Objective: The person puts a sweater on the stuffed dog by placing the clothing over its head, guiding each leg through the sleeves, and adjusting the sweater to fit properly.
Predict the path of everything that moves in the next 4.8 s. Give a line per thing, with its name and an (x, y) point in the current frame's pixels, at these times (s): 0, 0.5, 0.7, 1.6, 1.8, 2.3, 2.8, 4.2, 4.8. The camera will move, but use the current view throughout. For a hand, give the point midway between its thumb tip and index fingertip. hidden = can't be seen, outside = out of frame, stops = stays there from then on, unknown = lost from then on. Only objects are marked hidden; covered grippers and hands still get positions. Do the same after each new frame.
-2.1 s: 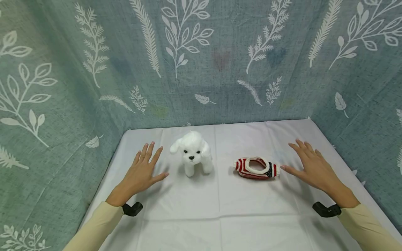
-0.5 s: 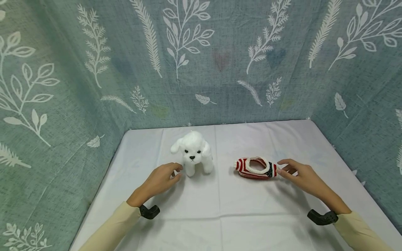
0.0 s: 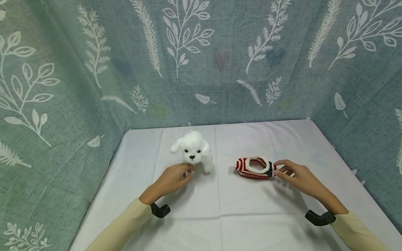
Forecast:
left hand: (188, 174) (200, 175) (203, 176) (221, 173) (226, 171) (236, 169) (245, 168) (246, 171) (246, 167)
right hand: (270, 169) (268, 171) (267, 171) (261, 173) stops

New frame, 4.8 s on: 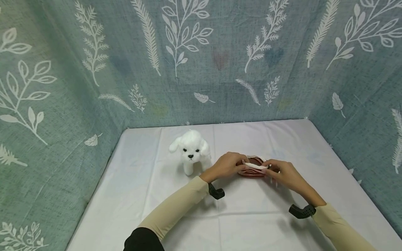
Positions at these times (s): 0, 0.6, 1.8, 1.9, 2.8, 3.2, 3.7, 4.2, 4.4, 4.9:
red and white striped sweater: (253, 167) (253, 164) (249, 158) (248, 157) (242, 146) (234, 141) (222, 138) (211, 134) (206, 134) (195, 132)
left hand: (244, 166) (243, 163) (240, 156) (239, 155) (231, 145) (225, 138) (212, 134) (200, 131) (194, 129) (183, 126)
right hand: (258, 170) (257, 166) (255, 157) (255, 156) (248, 147) (241, 142) (229, 139) (218, 135) (213, 134) (200, 132)

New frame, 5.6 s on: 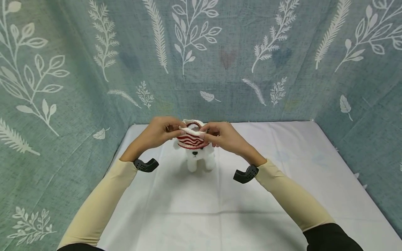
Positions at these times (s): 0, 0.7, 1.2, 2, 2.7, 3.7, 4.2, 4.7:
red and white striped sweater: (193, 137) (195, 142) (194, 145) (196, 149) stops
left hand: (180, 131) (185, 135) (186, 136) (188, 141) (183, 143) stops
right hand: (195, 136) (194, 135) (193, 135) (198, 136) (198, 139) (199, 141) stops

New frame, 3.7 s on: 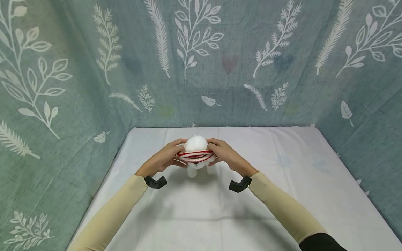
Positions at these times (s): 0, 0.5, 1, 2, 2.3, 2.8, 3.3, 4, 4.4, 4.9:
red and white striped sweater: (196, 156) (197, 158) (198, 156) (199, 159) (199, 160) (198, 159) (197, 162) (200, 160) stops
left hand: (183, 145) (184, 148) (184, 146) (185, 150) (184, 152) (185, 150) (186, 153) (190, 150) (190, 152) (192, 150)

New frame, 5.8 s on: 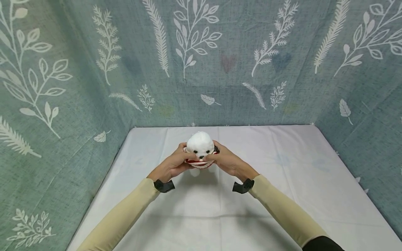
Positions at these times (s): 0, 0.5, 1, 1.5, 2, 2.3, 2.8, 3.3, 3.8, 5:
white stuffed dog: (200, 150) (200, 151) (200, 151) (200, 152) (200, 152) (199, 152) (199, 153) (200, 151) (203, 148) (207, 164)
red and white striped sweater: (200, 164) (200, 164) (201, 166) (201, 166) (200, 165) (200, 165) (200, 165) (201, 163) (203, 159) (208, 155)
left hand: (190, 151) (186, 154) (187, 155) (189, 153) (189, 151) (190, 153) (191, 154) (190, 153) (193, 146) (199, 156)
right hand: (199, 150) (201, 148) (202, 151) (202, 151) (204, 152) (203, 152) (201, 152) (202, 153) (205, 148) (208, 155)

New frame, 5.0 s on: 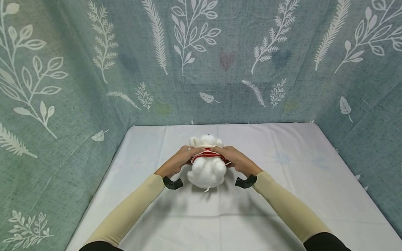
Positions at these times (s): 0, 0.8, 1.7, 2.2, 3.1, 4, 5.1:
white stuffed dog: (207, 163) (206, 165) (208, 167) (208, 168) (207, 173) stops
red and white striped sweater: (207, 153) (210, 153) (213, 151) (212, 151) (217, 156) (218, 158) (217, 161)
left hand: (198, 155) (198, 155) (205, 163) (210, 163) (207, 158) (207, 157) (208, 162)
right hand: (207, 154) (208, 154) (213, 155) (211, 156) (214, 157) (220, 155) (216, 157)

